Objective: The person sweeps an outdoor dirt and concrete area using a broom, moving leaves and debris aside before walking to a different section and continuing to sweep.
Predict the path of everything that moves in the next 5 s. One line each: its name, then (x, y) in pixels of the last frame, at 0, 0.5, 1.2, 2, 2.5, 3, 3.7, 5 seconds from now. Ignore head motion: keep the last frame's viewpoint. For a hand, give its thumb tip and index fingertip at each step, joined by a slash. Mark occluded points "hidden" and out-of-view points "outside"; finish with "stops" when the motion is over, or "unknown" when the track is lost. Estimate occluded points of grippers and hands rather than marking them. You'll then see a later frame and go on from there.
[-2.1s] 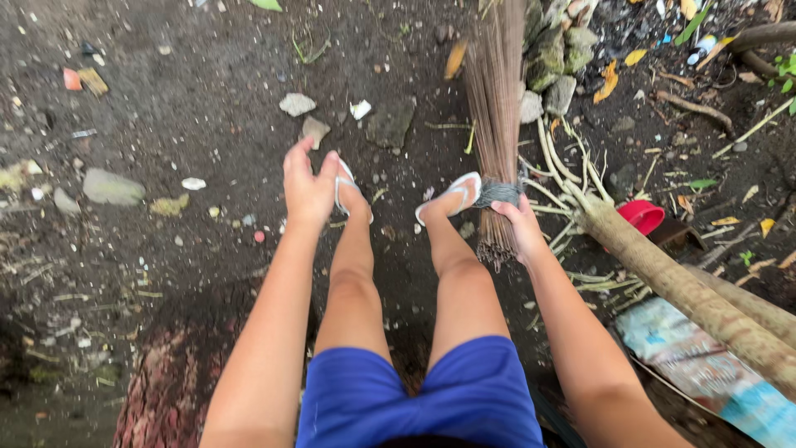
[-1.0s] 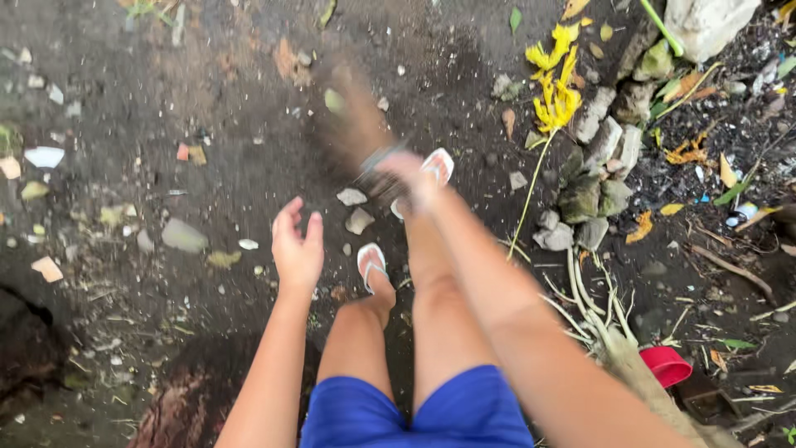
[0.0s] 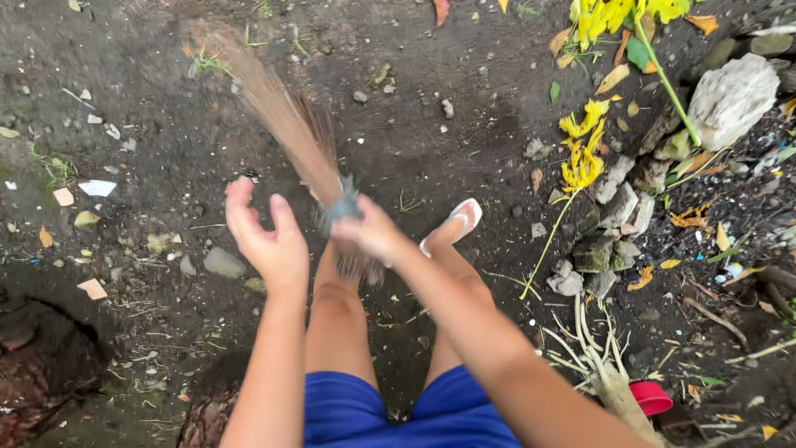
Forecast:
brown stick broom: (305, 156) (446, 84) (441, 45) (453, 39) (218, 49) outside outside outside
left hand: (278, 203)/(247, 184) (241, 212)/(227, 200) (277, 159)/(274, 181) (177, 59)/(166, 67) (143, 97)/(127, 90) (164, 21)/outside outside outside
right hand: (331, 228)/(334, 200) (453, 125)/(457, 131) (432, 57)/(457, 62) (449, 56)/(472, 57) (246, 96)/(252, 92) outside outside outside

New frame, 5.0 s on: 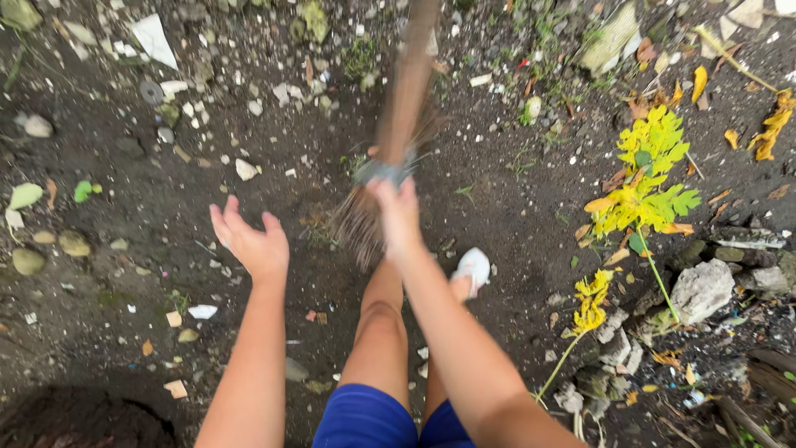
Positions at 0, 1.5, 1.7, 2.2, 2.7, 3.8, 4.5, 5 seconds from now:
brown stick broom: (399, 124) outside outside outside (673, 33) (744, 28) (750, 154) (711, 181)
large yellow-green papaya leaf with green stalk: (643, 184) (643, 184) (643, 184) (643, 184) (643, 184) (643, 184) (669, 208) (695, 198)
left hand: (266, 215)/(230, 197) (351, 146)/(317, 117) (357, 138)/(320, 107) (381, 137)/(348, 105) (417, 126)/(395, 86) (643, 84)/(661, 35) (690, 65)/(723, 13) (742, 58)/(781, 17)
right hand: (376, 184)/(382, 169) (431, 47)/(433, 28) (506, 12)/(503, 19) (506, 21)/(503, 17) (670, 67)/(645, 66) (735, 73)/(701, 67) (733, 182)/(706, 180) (703, 209)/(675, 208)

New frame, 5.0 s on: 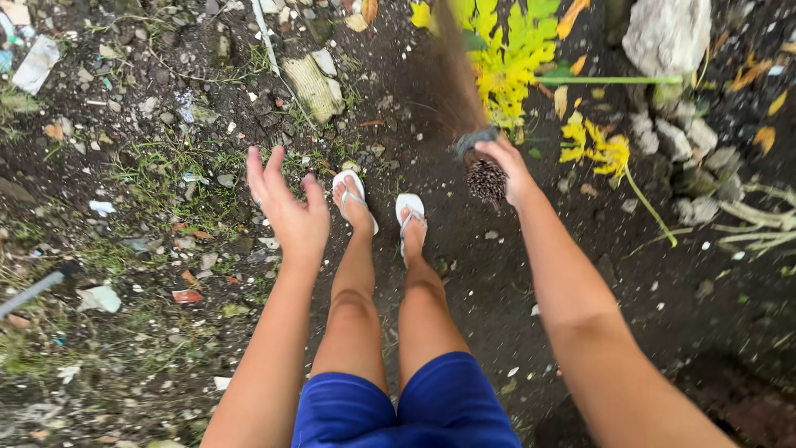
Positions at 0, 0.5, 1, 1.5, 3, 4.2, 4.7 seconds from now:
brown stick broom: (463, 106) (447, 122) (513, 198) (580, 167) (585, 107) outside outside
large yellow-green papaya leaf with green stalk: (506, 52) (516, 71) (519, 59) stops
left hand: (308, 179)/(279, 152) (328, 155)/(309, 118) (377, 147)/(375, 111) (436, 134)/(444, 101) (570, 2)/outside outside outside
right hand: (479, 147)/(476, 143) (460, 175)/(457, 163) (518, 198)/(508, 195) (570, 202)/(560, 189) (571, 161)/(558, 156) outside outside

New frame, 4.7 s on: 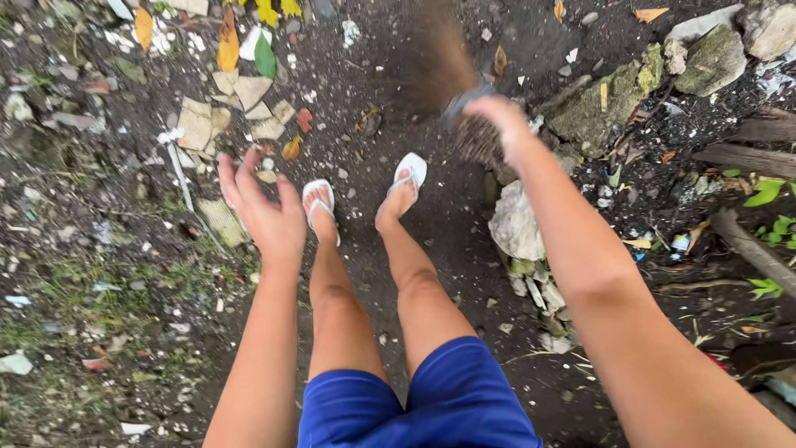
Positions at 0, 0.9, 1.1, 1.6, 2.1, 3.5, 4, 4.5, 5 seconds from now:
brown stick broom: (450, 81) (311, 194) (320, 129) (382, 99) (351, 122) (196, 129) (174, 66) outside outside
left hand: (280, 181)/(254, 156) (256, 207)/(222, 188) (234, 229)/(199, 216) (226, 223)/(189, 211) (155, 211)/(112, 197) (60, 246)/(13, 238) (61, 207)/(11, 195) (37, 142)/outside outside
right hand: (471, 101)/(466, 96) (351, 230)/(345, 226) (353, 156)/(348, 151) (424, 129)/(428, 130) (392, 153)/(386, 157) (238, 124)/(234, 133) (215, 120)/(222, 115) (154, 63)/(187, 52) outside

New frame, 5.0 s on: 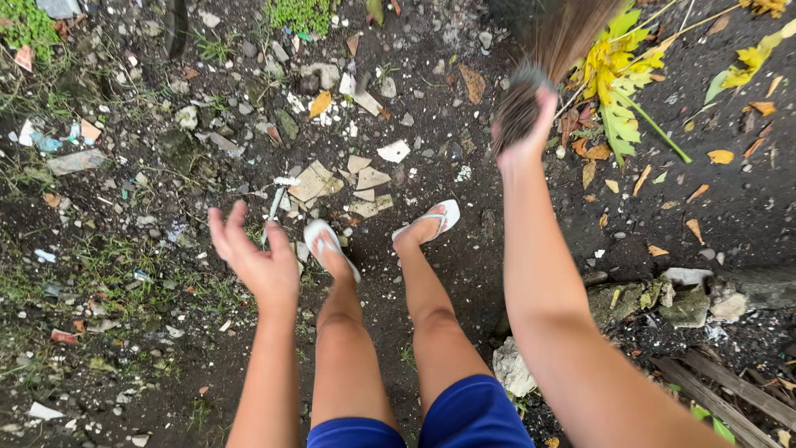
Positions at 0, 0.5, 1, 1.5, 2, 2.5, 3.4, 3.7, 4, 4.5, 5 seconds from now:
brown stick broom: (547, 56) (300, 143) (390, 124) (316, 125) (361, 138) (501, 138) (618, 106) (584, 165) (658, 139) (637, 142) (602, 23)
left hand: (269, 222)/(239, 200) (186, 173)/(154, 144) (191, 157)/(163, 125) (198, 156)/(175, 122) (212, 159)/(187, 125) (256, 129)/(239, 89) (435, 94)/(433, 54) (458, 100)/(457, 60) (459, 93)/(461, 49) (469, 57)/(465, 13) outside
right hand: (548, 88)/(517, 92) (329, 180)/(323, 183) (374, 179)/(379, 177) (317, 187)/(321, 187) (343, 205)/(356, 198) (459, 195)/(465, 188) (598, 145)/(595, 146) (616, 197)/(591, 203) (627, 188)/(619, 185) (629, 204)/(597, 207) (553, 90)/(538, 93)

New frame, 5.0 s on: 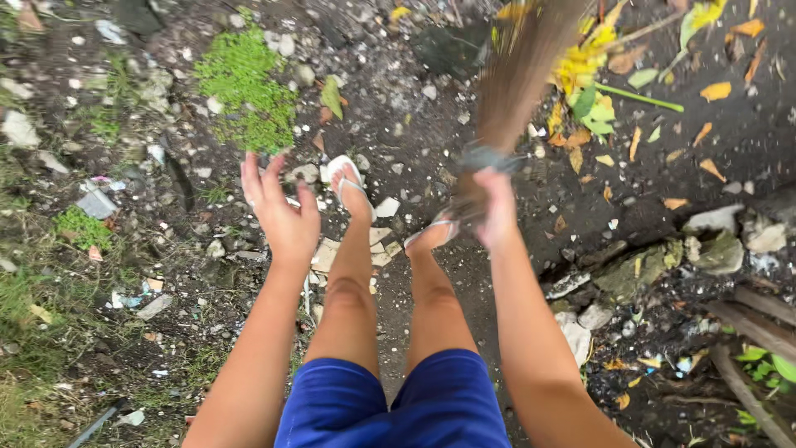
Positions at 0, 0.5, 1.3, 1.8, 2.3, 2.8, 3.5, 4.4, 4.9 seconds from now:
brown stick broom: (510, 106) (383, 133) outside outside outside (563, 46) (592, 247) (617, 224) (689, 183)
left hand: (300, 184)/(280, 156) (259, 168)/(234, 140) (217, 129)/(185, 96) (268, 108)/(248, 71) (332, 82)/(309, 45) (450, 61)/(449, 15) (640, 17)/outside outside outside
right hand: (485, 177)/(478, 171) (368, 205)/(386, 194) (302, 28)/(308, 54) (386, 2)/(355, 20) (441, 32)/(426, 48) (591, 101)/(576, 105) (578, 247)/(557, 250) (615, 212)/(592, 216) (687, 159)/(672, 156)

